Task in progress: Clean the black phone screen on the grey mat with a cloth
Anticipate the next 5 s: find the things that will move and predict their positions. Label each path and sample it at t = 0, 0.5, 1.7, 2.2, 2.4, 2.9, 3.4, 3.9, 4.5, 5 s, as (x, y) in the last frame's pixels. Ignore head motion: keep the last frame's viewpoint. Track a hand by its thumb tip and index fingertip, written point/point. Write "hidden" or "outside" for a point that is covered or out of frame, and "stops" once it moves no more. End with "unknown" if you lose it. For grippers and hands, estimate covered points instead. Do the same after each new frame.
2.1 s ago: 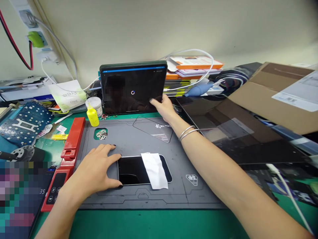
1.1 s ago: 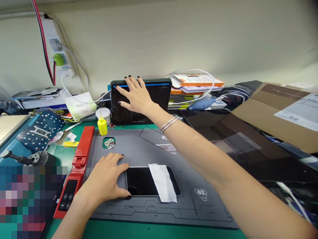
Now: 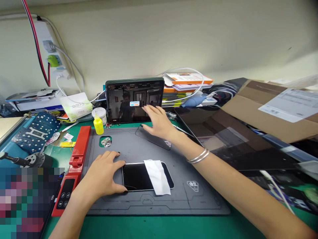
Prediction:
white cleaning cloth: (158, 177) (158, 177) (160, 177) (160, 179) (161, 179) (159, 177) (157, 175) (162, 172) stops
yellow needle-tip bottle: (98, 125) (98, 125) (98, 125) (98, 125) (98, 125) (98, 125) (99, 124) (119, 143) (132, 154) (133, 154)
right hand: (144, 124)/(142, 106) (137, 118)/(136, 103) (167, 171)/(164, 173) (169, 181)/(163, 183) (169, 181)/(163, 183) (166, 182)/(160, 180) (164, 181)/(159, 186) (168, 175)/(164, 181) stops

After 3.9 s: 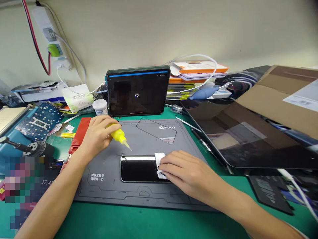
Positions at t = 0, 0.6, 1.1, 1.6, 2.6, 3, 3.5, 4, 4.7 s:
white cleaning cloth: (161, 165) (160, 165) (161, 165) (160, 166) (159, 166) (157, 164) (151, 162) (151, 163) (142, 173)
yellow needle-tip bottle: (117, 134) (129, 144) (130, 144) (103, 117) (97, 99) (95, 93) stops
left hand: (111, 131)/(120, 129) (128, 137)/(133, 140) (130, 137)/(134, 141) (104, 122)/(104, 112) unknown
right hand: (166, 167)/(161, 173) (164, 167)/(160, 173) (164, 167)/(160, 172) (165, 167)/(160, 173) (164, 168)/(158, 174) (162, 165)/(158, 172) (159, 164)/(151, 168) (159, 159)/(150, 161) (145, 187)/(140, 178)

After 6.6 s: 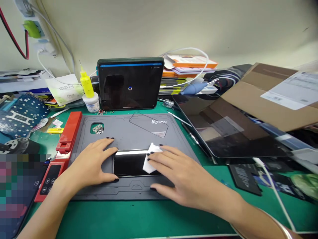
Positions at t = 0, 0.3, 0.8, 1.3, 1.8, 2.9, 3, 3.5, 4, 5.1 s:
white cleaning cloth: (153, 158) (143, 159) (137, 158) (141, 151) (133, 162) (130, 166) (137, 154) (144, 152) (150, 163) (132, 160)
right hand: (150, 183)/(144, 166) (145, 192)/(137, 168) (138, 198)/(130, 168) (140, 178)/(133, 158) (135, 196)/(127, 167) (134, 195)/(127, 167) (135, 189)/(129, 163) (140, 173)/(138, 155) (147, 172)/(150, 164) (134, 195)/(126, 166)

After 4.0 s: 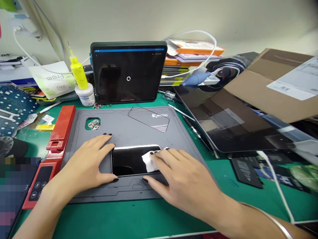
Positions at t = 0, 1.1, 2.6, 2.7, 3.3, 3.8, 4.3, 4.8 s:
white cleaning cloth: (151, 161) (131, 157) (123, 163) (124, 163) (125, 165) (129, 168) (123, 163) (127, 167)
left hand: (112, 174)/(114, 147) (116, 175)/(114, 144) (141, 185)/(127, 149) (143, 187)/(129, 150) (147, 194)/(132, 152) (150, 196)/(133, 153) (144, 187)/(129, 148) (148, 196)/(133, 153)
right hand: (147, 171)/(150, 162) (134, 195)/(124, 165) (153, 80)/(153, 80) (152, 81)/(153, 81) (150, 84)/(150, 83) (150, 85)/(150, 84) (153, 83)/(156, 83) (109, 57)/(115, 44)

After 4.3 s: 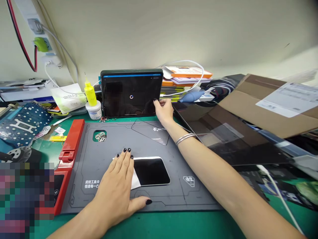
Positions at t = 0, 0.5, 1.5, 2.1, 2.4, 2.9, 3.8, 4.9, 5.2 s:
white cleaning cloth: (129, 174) (133, 178) (133, 177) (132, 178) (132, 177) (134, 179) (133, 178) (130, 175) (129, 175)
left hand: (150, 199)/(134, 160) (154, 208)/(138, 165) (153, 208)/(139, 166) (152, 210)/(138, 166) (151, 208)/(138, 165) (154, 214)/(140, 168) (153, 209)/(139, 165) (149, 204)/(138, 164) (146, 201)/(137, 162)
right hand: (154, 100)/(157, 100) (117, 81)/(122, 70) (105, 81)/(114, 75) (106, 78)/(115, 76) (105, 79)/(115, 75) (106, 75)/(116, 76) (144, 96)/(148, 79) (137, 108)/(137, 95) (134, 109)/(134, 92)

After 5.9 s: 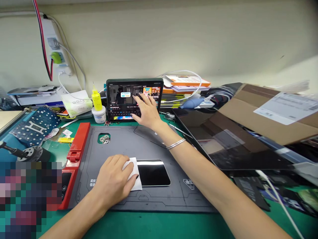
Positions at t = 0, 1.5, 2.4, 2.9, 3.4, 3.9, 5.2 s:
white cleaning cloth: (133, 174) (137, 179) (142, 177) (150, 175) (156, 171) (148, 175) (145, 175)
left hand: (134, 173)/(133, 169) (118, 161)/(125, 153) (117, 158)/(119, 159) (118, 159)/(119, 162) (118, 151)/(117, 151) (118, 121)/(125, 111) (116, 118)/(119, 113)
right hand: (132, 114)/(132, 97) (144, 202)/(133, 183) (145, 199)/(138, 181) (149, 186)/(147, 179) (152, 180)/(152, 176) (148, 190)/(144, 181) (147, 194)/(143, 178)

